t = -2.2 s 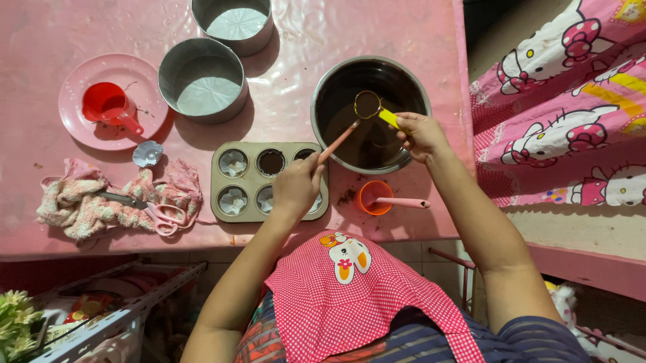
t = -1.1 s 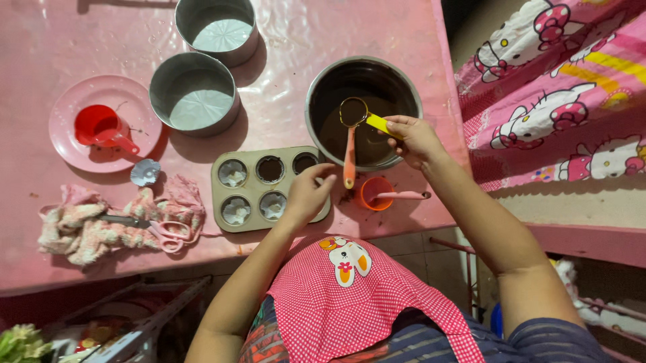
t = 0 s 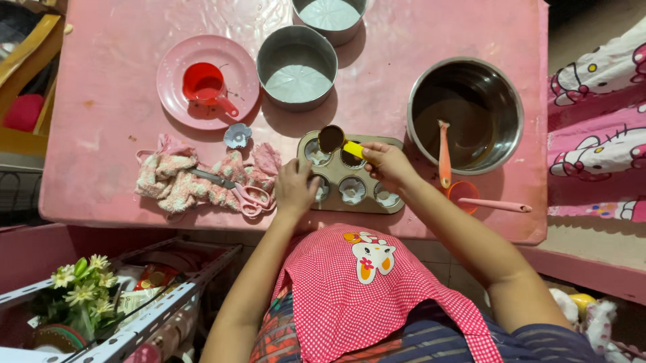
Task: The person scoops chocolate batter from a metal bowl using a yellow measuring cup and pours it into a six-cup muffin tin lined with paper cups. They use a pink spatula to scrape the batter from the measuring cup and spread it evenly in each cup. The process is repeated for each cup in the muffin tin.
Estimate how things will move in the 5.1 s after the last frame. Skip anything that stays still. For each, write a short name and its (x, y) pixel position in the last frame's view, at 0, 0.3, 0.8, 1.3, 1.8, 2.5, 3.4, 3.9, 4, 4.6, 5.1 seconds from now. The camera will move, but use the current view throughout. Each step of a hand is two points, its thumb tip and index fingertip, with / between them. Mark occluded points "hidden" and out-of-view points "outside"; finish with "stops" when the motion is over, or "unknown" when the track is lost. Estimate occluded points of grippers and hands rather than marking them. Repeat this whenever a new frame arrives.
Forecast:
yellow measuring cup: (338, 142) (330, 147) (325, 146) (324, 142) (323, 142) (324, 146) (325, 143) (326, 142) (325, 143) (324, 145) (325, 149)
left hand: (317, 178)/(311, 162) (322, 182)/(308, 166) (322, 186)/(305, 168) (324, 188)/(305, 168) (323, 187)/(304, 167) (322, 179)/(310, 161) (332, 177)/(320, 168) (318, 170)/(309, 155) (317, 172)/(310, 156) (314, 177)/(308, 169) (316, 179)/(308, 163)
right hand: (362, 149)/(359, 145) (351, 155)/(348, 150) (346, 154)/(344, 149) (346, 150)/(343, 144) (344, 153)/(339, 146) (345, 160)/(339, 152) (347, 156)/(341, 149) (348, 156)/(342, 149) (347, 156)/(341, 149) (346, 159)/(337, 153) (347, 163)/(338, 155)

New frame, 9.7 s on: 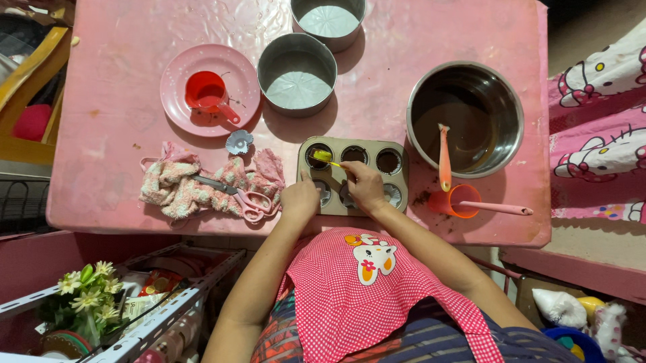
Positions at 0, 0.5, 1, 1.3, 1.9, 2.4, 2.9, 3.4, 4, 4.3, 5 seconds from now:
yellow measuring cup: (326, 157) (326, 157) (326, 157) (326, 158) (327, 155) (333, 150) (372, 134) (499, 128) (491, 132) (484, 120) (478, 122)
pink batter-coated spatula: (444, 154) (444, 154) (444, 154) (444, 154) (444, 154) (444, 154) (444, 154) (444, 154) (437, 127) (443, 124) (461, 154)
left hand: (319, 190)/(300, 174) (319, 191)/(300, 173) (319, 191)/(301, 173) (318, 191)/(301, 173) (318, 193)/(301, 174) (318, 190)/(303, 172) (354, 184)/(346, 178) (463, 193)/(454, 161) (444, 143)/(423, 140) (430, 139)/(426, 132) (463, 158)/(452, 161)
right hand: (346, 170)/(338, 164) (347, 169)/(338, 164) (347, 169)/(339, 164) (347, 168)/(339, 163) (349, 168)/(341, 162) (351, 167)/(348, 160) (392, 158)/(387, 152) (515, 159)/(512, 150) (514, 145)/(508, 136) (506, 132)/(501, 123) (500, 134)/(494, 126)

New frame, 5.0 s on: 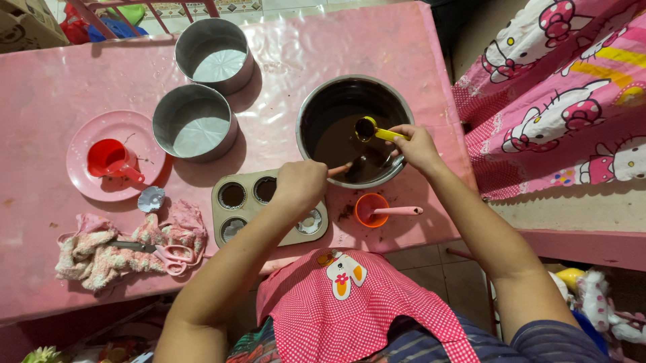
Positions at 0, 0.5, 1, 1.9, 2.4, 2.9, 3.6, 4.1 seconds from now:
yellow measuring cup: (372, 130) (376, 134) (375, 130) (343, 147) (340, 149) (358, 130) (365, 127) (368, 135)
pink batter-coated spatula: (341, 169) (316, 143) (325, 138) (302, 144) (300, 147) (312, 150) (299, 151) (302, 154)
left hand: (326, 178)/(323, 181) (312, 147)/(302, 157) (316, 151)/(309, 151) (291, 172)/(281, 178) (286, 181)/(280, 178) (291, 188)/(287, 178) (274, 188)/(271, 174) (270, 191)/(270, 175)
right hand: (394, 136)/(389, 130) (398, 141)/(392, 133) (395, 138)/(390, 130) (358, 144)/(353, 140) (361, 144)/(356, 141) (382, 132)/(378, 127) (389, 133)/(387, 127) (390, 143)/(389, 137)

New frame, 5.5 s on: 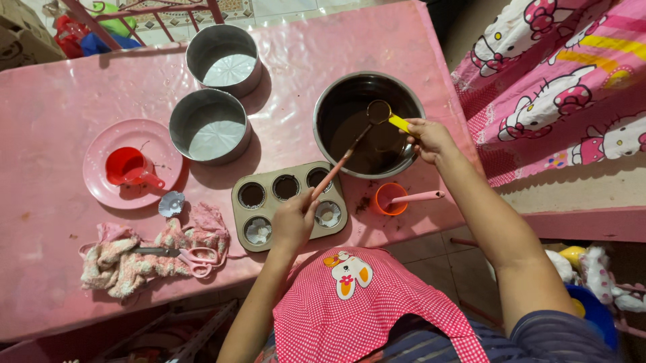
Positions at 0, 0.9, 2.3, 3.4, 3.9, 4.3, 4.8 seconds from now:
yellow measuring cup: (386, 115) (371, 125) (385, 113) (387, 106) (372, 119) (370, 116) (369, 112)
pink batter-coated spatula: (341, 162) (347, 161) (348, 162) (337, 157) (334, 153) (333, 152) (339, 157)
left hand: (318, 203)/(314, 188) (327, 192)/(323, 179) (323, 200)/(320, 185) (314, 195)/(311, 181) (318, 185)/(315, 172) (318, 183)/(316, 170) (322, 188)/(320, 175)
right hand: (406, 125)/(403, 119) (395, 131)/(392, 125) (406, 120)/(404, 115) (409, 116)/(408, 111) (397, 124)/(392, 118) (393, 122)/(389, 117) (392, 119)/(388, 114)

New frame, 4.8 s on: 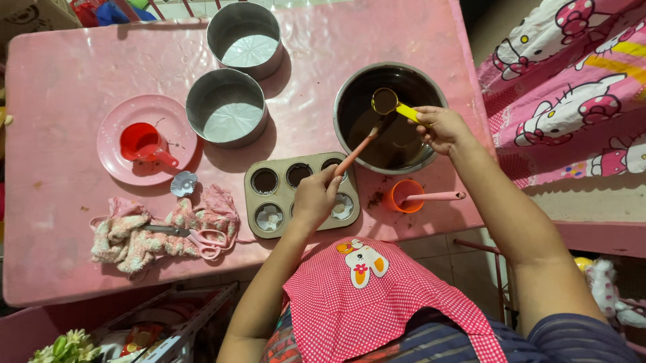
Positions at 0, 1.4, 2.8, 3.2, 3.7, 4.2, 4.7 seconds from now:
yellow measuring cup: (392, 105) (376, 189) (352, 202) (346, 204) (348, 206) stops
pink batter-coated spatula: (358, 149) (353, 128) stops
left hand: (340, 179)/(338, 166) (312, 218)/(315, 210) (313, 246)/(320, 225) (311, 248)/(319, 225) (321, 247)/(323, 221) (325, 224)/(334, 211) (326, 222)/(332, 213)
right hand: (415, 114)/(412, 108) (406, 202)/(400, 192) (372, 220)/(368, 210) (365, 224)/(360, 215) (369, 225)/(363, 216) (373, 222)/(365, 215) (375, 223)/(367, 216)

